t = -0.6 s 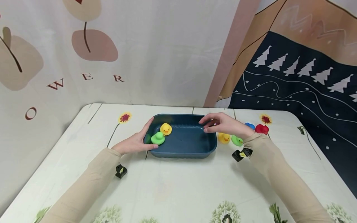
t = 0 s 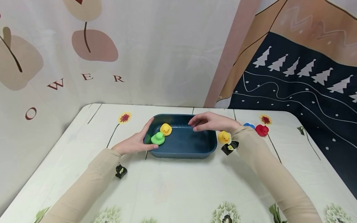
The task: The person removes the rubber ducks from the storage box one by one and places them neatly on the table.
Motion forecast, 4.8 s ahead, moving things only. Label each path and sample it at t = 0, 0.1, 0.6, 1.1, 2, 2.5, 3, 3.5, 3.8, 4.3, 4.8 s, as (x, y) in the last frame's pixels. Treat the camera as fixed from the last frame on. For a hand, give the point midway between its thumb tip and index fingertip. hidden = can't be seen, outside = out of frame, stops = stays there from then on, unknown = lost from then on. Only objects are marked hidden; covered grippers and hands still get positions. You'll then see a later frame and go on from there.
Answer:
yellow rubber duck: (166, 129) (166, 129) (166, 129) (166, 129) (165, 130) (166, 134) (166, 134) (166, 130) (167, 129) (169, 126) (173, 124)
right hand: (187, 127) (186, 127) (180, 122) (171, 122) (162, 127) (162, 132) (160, 132) (161, 128) (161, 127) (164, 124) (168, 122)

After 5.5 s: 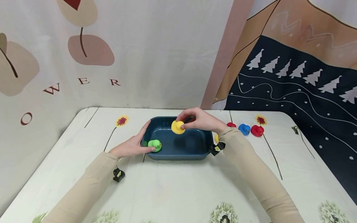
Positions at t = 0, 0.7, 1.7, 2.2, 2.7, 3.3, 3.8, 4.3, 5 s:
yellow rubber duck: (178, 127) (188, 128) (205, 129) (214, 130) (224, 131) (239, 134) (246, 136) (248, 140) (247, 142)
right hand: (174, 125) (185, 126) (203, 126) (211, 127) (222, 128) (238, 131) (245, 133) (246, 137) (246, 140)

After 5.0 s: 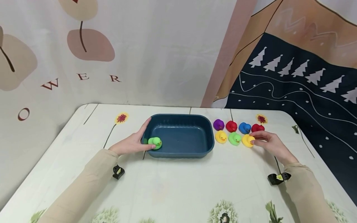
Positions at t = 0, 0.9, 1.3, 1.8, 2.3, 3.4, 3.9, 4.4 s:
right hand: (246, 138) (243, 131) (236, 131) (223, 135) (210, 137) (182, 145) (170, 146) (158, 145)

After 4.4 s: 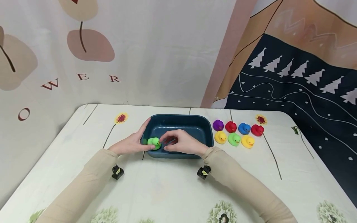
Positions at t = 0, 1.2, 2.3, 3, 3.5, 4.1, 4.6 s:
green rubber duck: (155, 143) (155, 145) (160, 143) (173, 140) (183, 137) (196, 136) (206, 139)
right hand: (157, 146) (150, 145) (155, 141) (170, 138) (181, 135) (194, 133) (203, 137)

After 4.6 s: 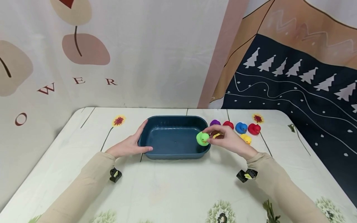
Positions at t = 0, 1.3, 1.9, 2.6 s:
green rubber duck: (203, 139) (239, 139) (255, 137) (259, 139)
right hand: (200, 137) (238, 138) (256, 135) (258, 137)

